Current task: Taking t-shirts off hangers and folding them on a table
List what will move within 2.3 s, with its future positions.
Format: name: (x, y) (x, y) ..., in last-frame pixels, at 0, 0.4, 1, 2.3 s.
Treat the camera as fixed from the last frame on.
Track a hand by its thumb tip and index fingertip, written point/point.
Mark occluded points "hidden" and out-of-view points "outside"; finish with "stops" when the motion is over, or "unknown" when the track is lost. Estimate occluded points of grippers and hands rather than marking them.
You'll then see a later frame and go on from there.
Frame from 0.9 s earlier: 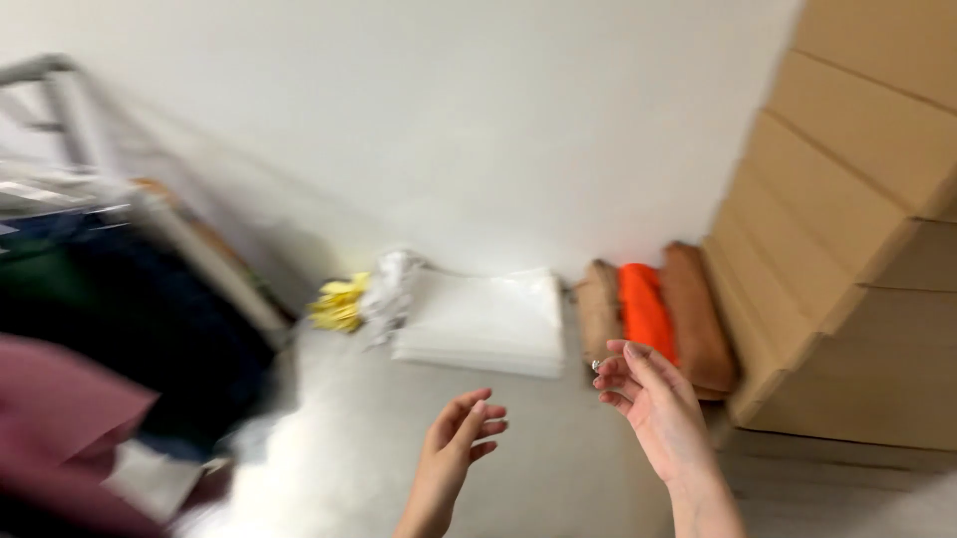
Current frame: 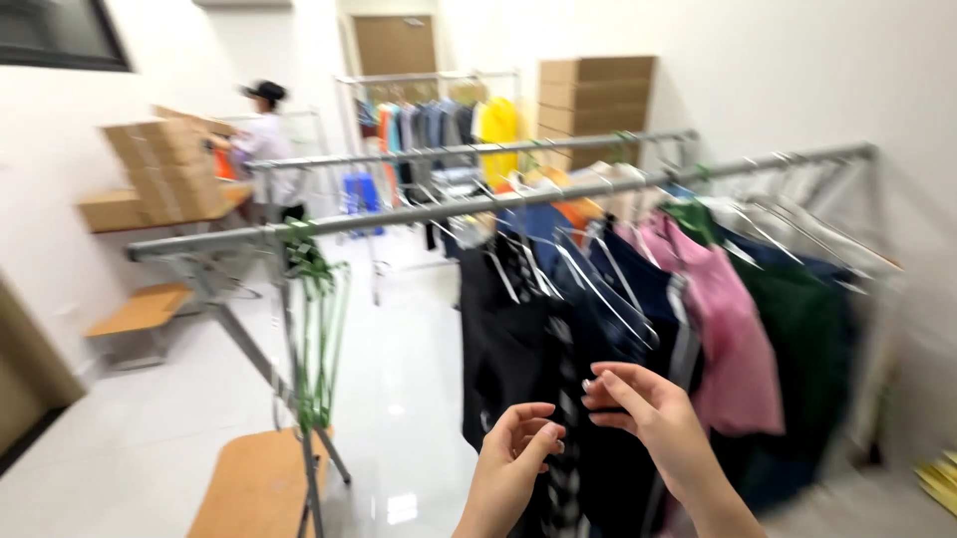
black t-shirt: (504, 351) (504, 351) (511, 330) (330, 510)
silver wire hanger: (499, 272) (503, 261) (489, 265) (390, 323)
left hand: (553, 427)/(553, 412) (524, 312)/(508, 298) (525, 296)/(507, 298) (312, 466)/(313, 500)
right hand: (609, 377)/(592, 371) (499, 272)/(511, 263) (476, 256)/(470, 254) (370, 284)/(375, 293)

